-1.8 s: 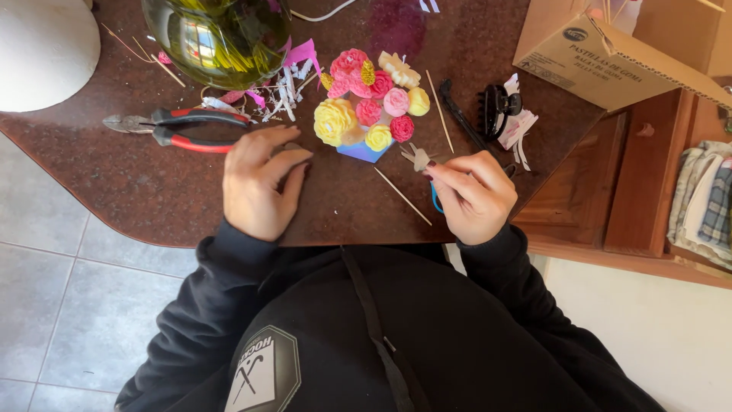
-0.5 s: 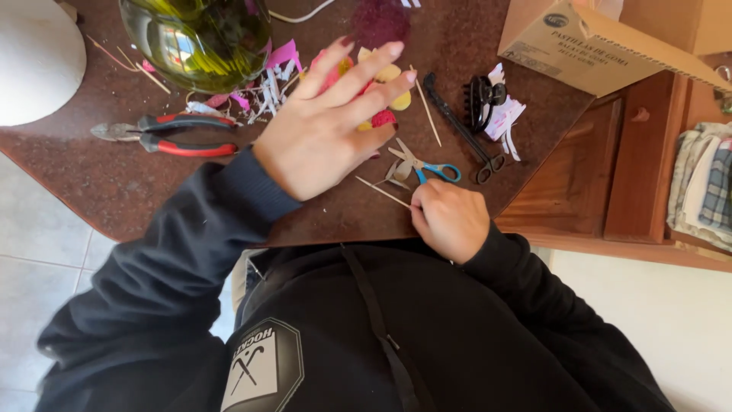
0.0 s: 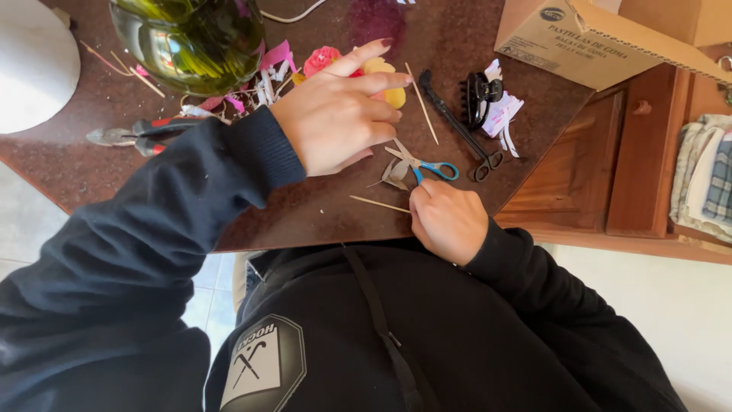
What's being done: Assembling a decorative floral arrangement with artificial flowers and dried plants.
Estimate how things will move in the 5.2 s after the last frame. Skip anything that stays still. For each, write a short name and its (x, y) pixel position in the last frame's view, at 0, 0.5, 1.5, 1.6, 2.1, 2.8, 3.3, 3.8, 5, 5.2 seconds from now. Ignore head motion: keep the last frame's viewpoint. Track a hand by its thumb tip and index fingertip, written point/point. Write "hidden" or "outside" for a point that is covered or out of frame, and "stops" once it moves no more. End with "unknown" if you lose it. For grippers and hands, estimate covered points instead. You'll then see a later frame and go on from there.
flower arrangement in blue pot: (360, 89) (360, 90) (358, 92) (357, 92) (357, 102) (351, 98) stops
wooden skewer: (381, 205) (431, 185) (390, 146) (385, 145) (387, 128) (393, 129) (391, 130) (389, 134) (418, 119) (418, 119)
dried eucalyptus sprig: (395, 174) (395, 174) (395, 174) (395, 174) (395, 174) (395, 174) (395, 174) (395, 174) (407, 161) (410, 142)
left hand: (364, 138)/(384, 133) (360, 139)/(382, 135) (364, 140)/(384, 132) (362, 140)/(384, 130) (355, 143)/(385, 103) (365, 123)/(331, 17) (359, 130)/(349, 50) stops
right hand: (417, 214)/(421, 209) (469, 193)/(464, 183) (403, 150)/(401, 147) (394, 150)/(398, 149) (406, 135)/(400, 127) (403, 133)/(402, 127) (394, 132)/(397, 129) (405, 143)/(400, 133) (404, 176)/(411, 175) (406, 156)/(413, 163)

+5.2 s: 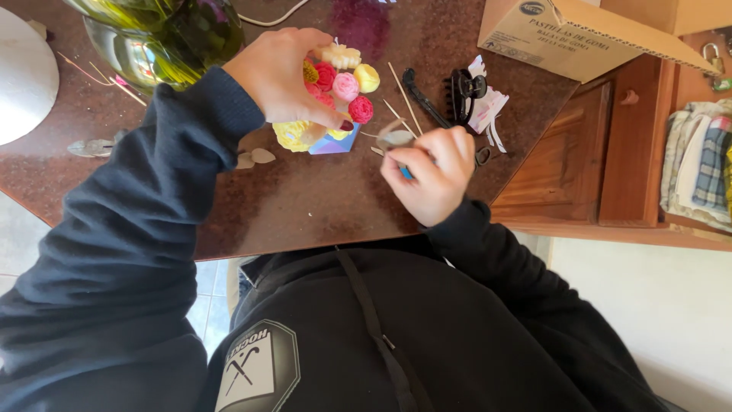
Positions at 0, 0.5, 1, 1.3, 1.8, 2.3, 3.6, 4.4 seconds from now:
dried eucalyptus sprig: (393, 137) (371, 138) (384, 125) (379, 134) (376, 122) (374, 121) (359, 122) (366, 119)
left hand: (338, 126)/(325, 43) (338, 125)/(322, 41) (344, 118)/(318, 43) (340, 114)/(316, 40) (340, 113)/(316, 40) (339, 110)/(314, 38) (339, 118)/(316, 40) (338, 110)/(309, 18)
right hand: (392, 151)/(397, 158) (373, 153)/(383, 163) (378, 132)/(387, 118) (367, 133)/(369, 119) (364, 135)/(361, 119) (362, 135)/(360, 120) (363, 130)/(362, 121) (379, 129)/(396, 111)

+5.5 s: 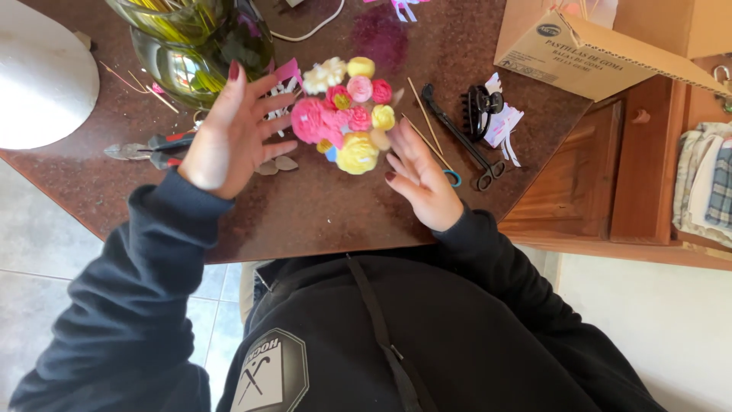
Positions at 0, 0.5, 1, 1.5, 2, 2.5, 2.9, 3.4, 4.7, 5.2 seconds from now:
wooden skewer: (426, 142) (426, 142) (426, 142) (426, 142) (419, 131) (456, 135) (422, 172) (415, 145) hidden (410, 151)
dried eucalyptus sprig: (397, 97) (375, 75) (356, 63) (356, 63) (356, 63) (356, 63) (352, 65) (321, 73) (312, 79) (309, 81)
dried eucalyptus sprig: (277, 166) (277, 166) (279, 166) (261, 167) (288, 177) (275, 161) (262, 144) stops
left hand: (232, 74)/(285, 76) (225, 144)/(233, 106) (267, 180)/(266, 155) (268, 178)/(259, 171) (282, 171)/(272, 174) (250, 164)/(287, 136) (269, 159)/(308, 129) (330, 198)/(307, 158) (348, 161)/(294, 91) (344, 161)/(300, 87)
right hand: (392, 183)/(403, 123) (396, 175)/(394, 110) (493, 148)/(490, 128) (464, 168)/(463, 159) (427, 134)/(433, 134) (456, 139)/(450, 126) (428, 173)/(415, 172) (422, 147)/(415, 142) (412, 160)/(427, 133) (389, 157)/(398, 126)

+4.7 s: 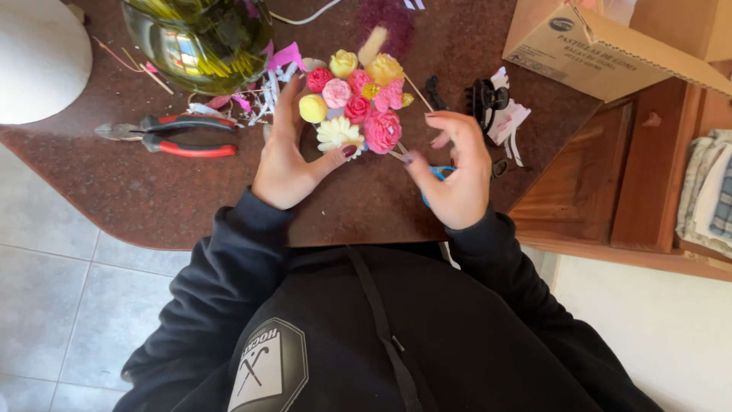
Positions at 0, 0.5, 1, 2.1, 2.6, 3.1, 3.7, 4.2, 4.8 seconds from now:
wooden skewer: hidden (412, 144) (436, 161) hidden (433, 112) (349, 257) (306, 200) (368, 139) (354, 127)
right hand: (414, 153)/(430, 126) (390, 149)/(400, 118) (436, 154)/(425, 145) (384, 124)/(376, 117) (465, 98)/(450, 94) (416, 313)/(403, 324) (340, 246)/(329, 239) (395, 131)/(408, 120) (363, 131)/(369, 122)

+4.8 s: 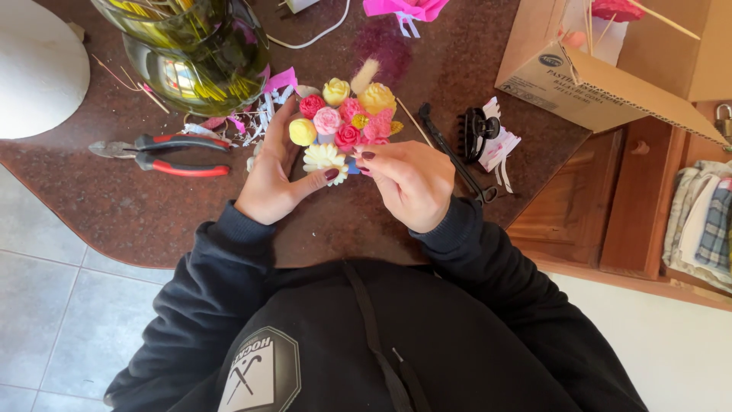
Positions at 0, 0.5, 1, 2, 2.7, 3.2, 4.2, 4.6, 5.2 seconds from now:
wooden skewer: (356, 156) (360, 155) (356, 155) (355, 154) (357, 153) (361, 141) (356, 153) (482, 167) (421, 169)
left hand: (335, 177)/(297, 94) (335, 178)/(297, 94) (334, 179)/(298, 93) (335, 178)/(297, 93) (334, 180)/(298, 94) (339, 179)/(297, 95) (339, 179)/(297, 97) (340, 178)/(297, 97) (236, 191)/(227, 184)
right hand: (364, 157)/(370, 150) (373, 155)/(374, 150) (368, 157)/(367, 153) (370, 149)/(368, 147) (369, 150)/(368, 147) (366, 146)/(367, 144) (369, 155)/(359, 144) (522, 180)/(541, 191) (445, 178)/(447, 177)

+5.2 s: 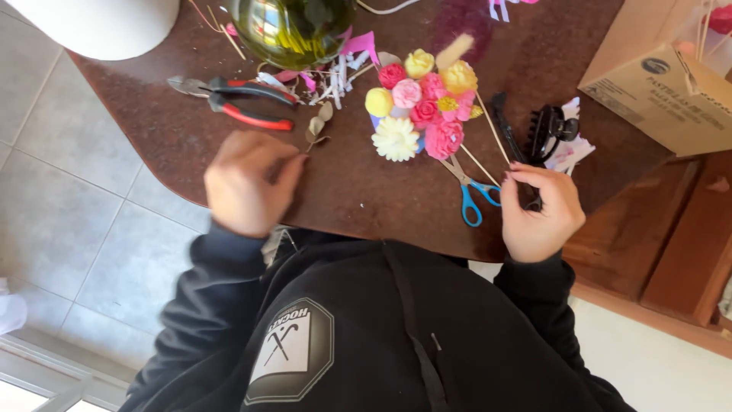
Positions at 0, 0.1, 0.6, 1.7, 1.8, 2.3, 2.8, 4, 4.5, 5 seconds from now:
flower arrangement in blue pot: (421, 105) (421, 105) (421, 105) (421, 116) (419, 117) (421, 128) stops
dried eucalyptus sprig: (388, 58) (388, 58) (388, 58) (383, 74) (383, 75) (379, 84) (380, 89) stops
dried eucalyptus sprig: (318, 124) (318, 124) (405, 207) (439, 158) (438, 153) stops
left hand: (296, 155)/(289, 146) (311, 157)/(300, 153) (367, 198)/(367, 193) (405, 154)/(368, 76) (405, 154)/(365, 77) (406, 162)/(359, 89) (406, 168)/(360, 98) stops
right hand: (509, 175)/(513, 174) (509, 175)/(514, 176) (440, 218)/(456, 188) (447, 176)/(448, 170) (443, 172)/(445, 165) (438, 172)/(447, 160) (435, 163)/(445, 155) stops

